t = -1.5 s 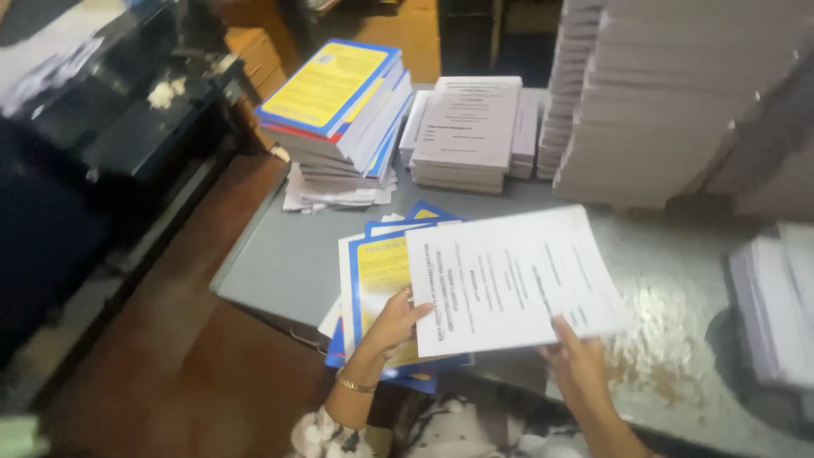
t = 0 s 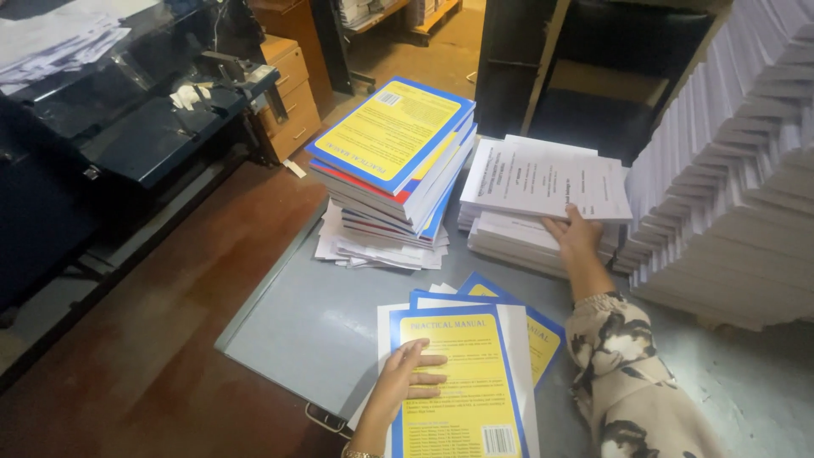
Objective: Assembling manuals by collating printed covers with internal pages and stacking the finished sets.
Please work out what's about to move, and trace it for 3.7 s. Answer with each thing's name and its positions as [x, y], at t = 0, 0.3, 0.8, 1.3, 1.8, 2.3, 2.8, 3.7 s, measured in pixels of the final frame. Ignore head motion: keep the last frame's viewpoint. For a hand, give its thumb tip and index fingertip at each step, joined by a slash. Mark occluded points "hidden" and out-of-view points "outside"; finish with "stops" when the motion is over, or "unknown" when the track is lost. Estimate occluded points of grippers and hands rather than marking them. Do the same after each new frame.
blue and yellow manual book: [389, 127] [389, 127] [393, 125] [400, 122] [401, 144] [522, 345] outside outside
left hand: [421, 340]/[429, 341] [422, 348]/[426, 346] [421, 346]/[427, 342] [431, 346]/[433, 341] [409, 339]/[414, 334] [478, 409]/[436, 360] outside/[626, 426] outside
right hand: [569, 207]/[578, 206] [566, 210]/[600, 216] [384, 191]/[391, 181] [398, 194]/[407, 189] [424, 211]/[410, 199] [660, 322]/[653, 298] outside outside

